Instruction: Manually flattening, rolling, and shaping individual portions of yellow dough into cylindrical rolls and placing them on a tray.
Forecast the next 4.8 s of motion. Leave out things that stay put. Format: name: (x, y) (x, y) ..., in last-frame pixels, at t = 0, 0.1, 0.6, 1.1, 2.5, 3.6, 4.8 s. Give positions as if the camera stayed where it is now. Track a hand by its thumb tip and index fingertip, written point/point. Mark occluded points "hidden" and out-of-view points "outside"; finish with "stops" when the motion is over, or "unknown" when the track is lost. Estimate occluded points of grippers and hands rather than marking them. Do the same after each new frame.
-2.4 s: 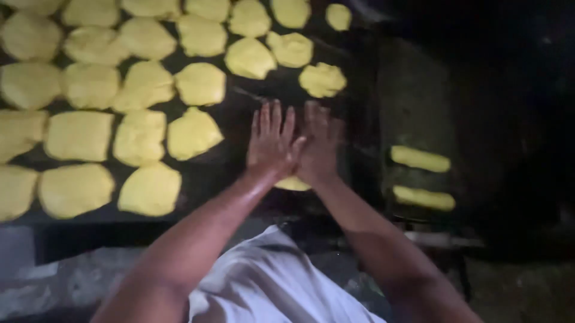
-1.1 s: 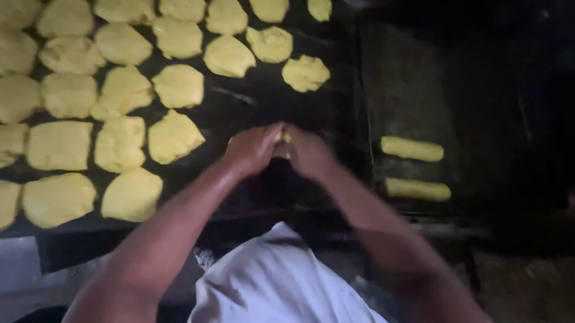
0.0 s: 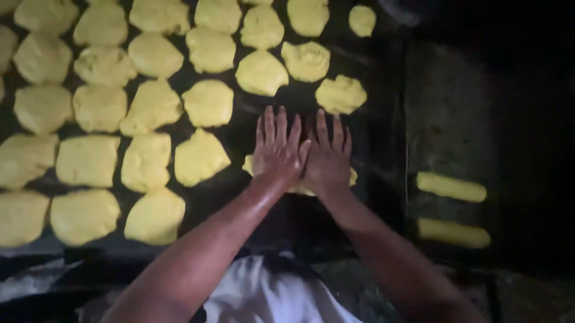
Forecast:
yellow dough piece: (300, 176) (295, 155) (302, 172) (321, 155) (302, 168) (302, 170) hidden
left hand: (309, 132)/(296, 103) (307, 130)/(295, 101) (273, 147)/(260, 150) (260, 153)/(252, 137) (312, 181)/(310, 163) (315, 134)/(299, 121) (309, 162)/(292, 139)
right hand: (299, 142)/(307, 115) (299, 137)/(308, 111) (342, 152)/(341, 151) (380, 164)/(387, 154) (313, 184)/(310, 178) (300, 135)/(302, 124) (303, 157)/(302, 134)

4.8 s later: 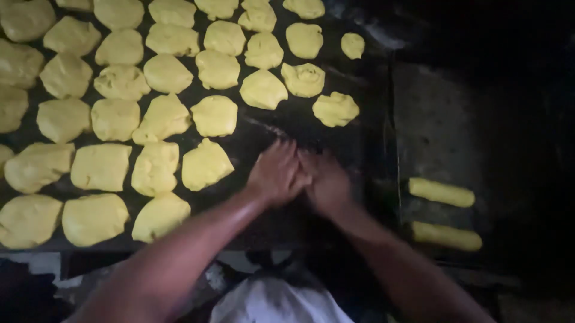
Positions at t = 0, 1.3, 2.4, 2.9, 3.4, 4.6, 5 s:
yellow dough piece: hidden (317, 165) (444, 165) (440, 168) (429, 167) (441, 161) (441, 161)
left hand: (309, 176)/(295, 155) (292, 160)/(299, 150) (408, 160)/(423, 150) (404, 163)/(422, 149) (299, 189)/(300, 177) (202, 220)/(198, 208) (202, 218)/(197, 207)
right hand: (304, 171)/(302, 150) (345, 170)/(353, 156) (462, 180)/(463, 157) (465, 185)/(470, 165) (463, 174)/(465, 166) (467, 210)/(471, 198) (439, 218)/(449, 191)

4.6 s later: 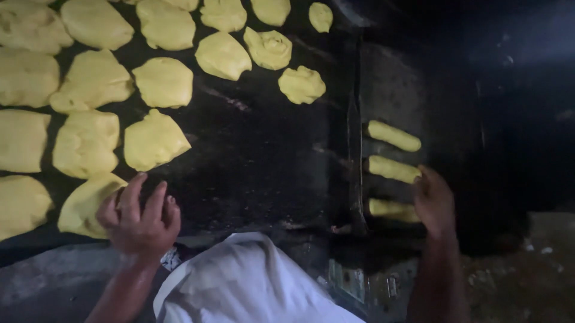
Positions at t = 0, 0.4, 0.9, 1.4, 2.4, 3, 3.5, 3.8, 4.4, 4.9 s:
yellow dough roll: (395, 170) (396, 170) (404, 162) (406, 163) (393, 171) (390, 179) stops
yellow dough piece: (302, 84) (302, 84) (302, 84) (302, 84) (302, 84) (302, 84) (302, 84) (302, 84) (302, 84) (299, 72)
left hand: (166, 198)/(160, 185) (165, 196)/(159, 185) (218, 189)/(216, 175) (377, 178)/(383, 162) (365, 174)/(369, 162) (359, 131)/(366, 128) (356, 132)/(378, 118) (343, 138)/(353, 117) (128, 196)/(101, 179) (130, 199)/(103, 188)
right hand: (415, 178)/(418, 167) (394, 186)/(402, 161) (378, 188)/(383, 162) (418, 182)/(419, 166) (411, 186)/(410, 176) (407, 137)/(415, 121) (410, 151)/(417, 127) (405, 162)/(406, 141) (339, 149)/(343, 120) (275, 94)/(281, 65)

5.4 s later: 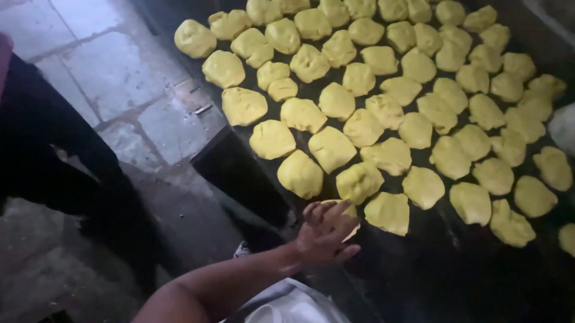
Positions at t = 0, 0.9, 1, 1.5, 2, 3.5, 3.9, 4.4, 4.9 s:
yellow dough piece: (473, 247) (421, 270) (415, 273) (417, 270) (443, 239) (437, 270) (428, 263) (417, 277) (451, 278)
left hand: (359, 247)/(357, 221) (552, 317)/outside (520, 293)/(540, 249) (393, 297)/(416, 282) (462, 233)/(464, 201) (470, 254)/(474, 223) (460, 245)/(464, 219) (399, 252)/(395, 227) (412, 234)/(417, 223)
right hand: (505, 269)/(521, 238) (415, 239)/(447, 215) (420, 250)/(456, 225) (407, 320)/(413, 297) (455, 240)/(464, 222) (464, 251)/(491, 237) (452, 245)/(469, 228) (468, 316)/(463, 312) outside

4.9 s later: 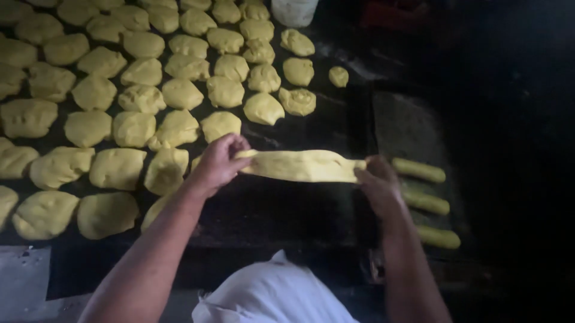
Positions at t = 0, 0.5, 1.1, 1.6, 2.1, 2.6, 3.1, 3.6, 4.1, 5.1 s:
yellow dough piece: (302, 166) (274, 178) (279, 163) (290, 170) (287, 156) (285, 167) (276, 170) (283, 186) (286, 182) (294, 173)
left hand: (252, 161)/(248, 151) (279, 196)/(282, 175) (277, 138)/(281, 122) (291, 165)/(293, 160) (291, 189)/(288, 158) (294, 169)/(302, 161) (285, 142)/(276, 134) (282, 216)/(277, 191) (298, 156)/(289, 142) (266, 138)/(276, 117)
right hand: (357, 169)/(362, 163) (292, 178)/(287, 170) (281, 139)/(280, 124) (297, 174)/(292, 163) (287, 189)/(289, 163) (291, 184)/(291, 166) (278, 152)/(279, 141) (290, 215)/(293, 186) (296, 162)/(296, 146) (361, 154)/(338, 126)

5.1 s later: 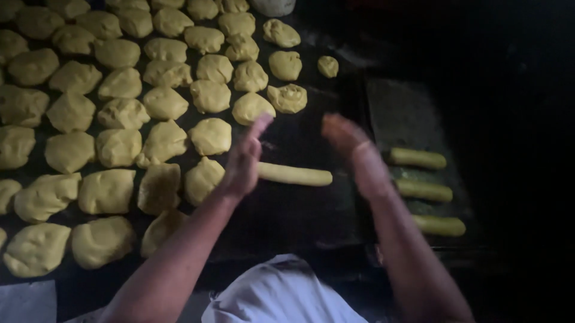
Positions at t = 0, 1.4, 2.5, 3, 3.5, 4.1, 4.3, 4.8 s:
yellow dough piece: (293, 175) (415, 123) (406, 123) (395, 126) stops
yellow dough piece: (287, 98) (287, 98) (287, 98) (272, 92) (280, 49) (268, 203) (285, 190) (283, 195)
left hand: (260, 142)/(269, 117) (389, 117)/(386, 114) (311, 171)/(305, 152) (241, 218)/(217, 204) (252, 237)/(238, 218) (255, 242)/(241, 223) (261, 206)/(238, 174) (288, 160)/(277, 140)
right hand: (361, 150)/(335, 121) (448, 117)/(449, 113) (398, 122)/(392, 112) (268, 104)/(262, 93) (277, 34)/(281, 53) (292, 123)/(299, 105) (248, 172)/(248, 141) (276, 172)/(278, 142)

